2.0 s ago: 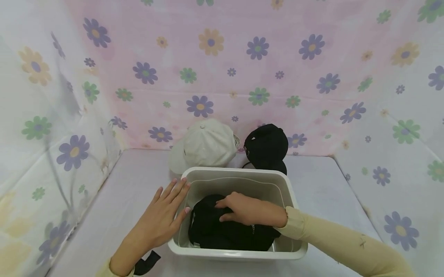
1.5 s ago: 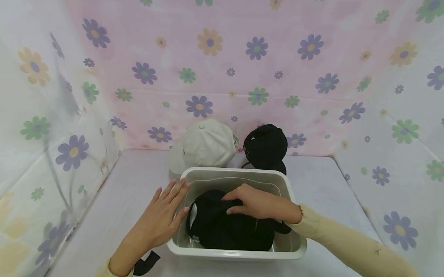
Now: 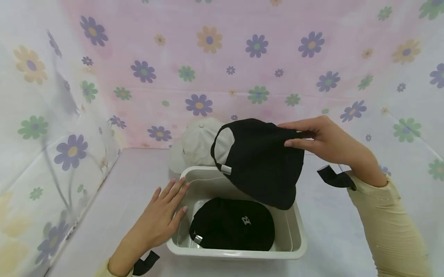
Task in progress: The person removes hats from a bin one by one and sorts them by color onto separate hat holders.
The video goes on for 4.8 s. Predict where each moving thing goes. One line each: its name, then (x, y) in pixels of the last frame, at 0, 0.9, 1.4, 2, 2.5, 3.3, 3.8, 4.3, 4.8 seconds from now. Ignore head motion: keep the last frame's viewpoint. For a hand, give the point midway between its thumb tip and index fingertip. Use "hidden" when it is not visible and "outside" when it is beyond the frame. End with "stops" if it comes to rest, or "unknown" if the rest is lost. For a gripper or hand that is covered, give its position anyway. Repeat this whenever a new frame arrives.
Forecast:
black baseball cap: (262, 159) (283, 122) (272, 138) (268, 145) stops
left hand: (184, 195) (184, 195) (183, 195) (184, 195) (184, 196) (183, 193) (208, 124) (229, 125) (231, 126)
right hand: (278, 137) (288, 100) (274, 114) (259, 126) (261, 126) (265, 126) (299, 122) (296, 162) (295, 160)

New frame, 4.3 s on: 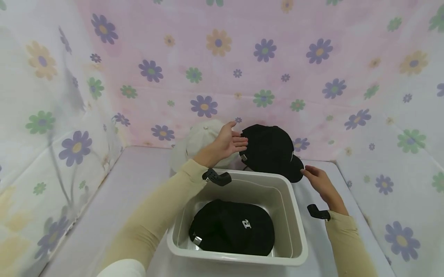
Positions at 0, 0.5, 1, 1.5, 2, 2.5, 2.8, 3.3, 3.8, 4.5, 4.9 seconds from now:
left hand: (233, 128) (236, 128) (245, 130) (247, 136) (244, 136) (249, 141) (247, 140) (251, 134) (233, 125) (185, 179) (189, 195)
right hand: (299, 167) (299, 165) (297, 165) (301, 154) (301, 156) (294, 162) (294, 160) (289, 155) (265, 160) (211, 197) (206, 220)

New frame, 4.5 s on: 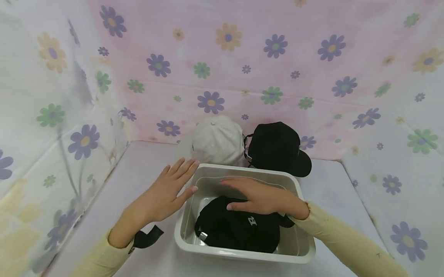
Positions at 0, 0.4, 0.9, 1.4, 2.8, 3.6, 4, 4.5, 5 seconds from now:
black cap with white letter logo: (237, 225) (237, 225) (238, 229) (238, 229) (239, 224) (257, 187) (286, 150) (306, 123) (300, 121)
left hand: (194, 176) (197, 192) stops
right hand: (219, 194) (213, 217) (218, 219) (219, 220) (231, 204) (271, 162) (303, 122) (325, 90) (312, 98)

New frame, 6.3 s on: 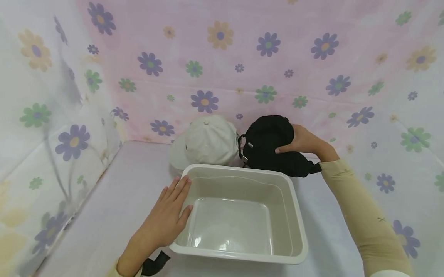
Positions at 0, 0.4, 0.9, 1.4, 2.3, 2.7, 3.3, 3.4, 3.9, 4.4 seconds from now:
right hand: (272, 138) (274, 138) (298, 140) (301, 157) (302, 162) (301, 158) (302, 149) (301, 149) (297, 156) (297, 156)

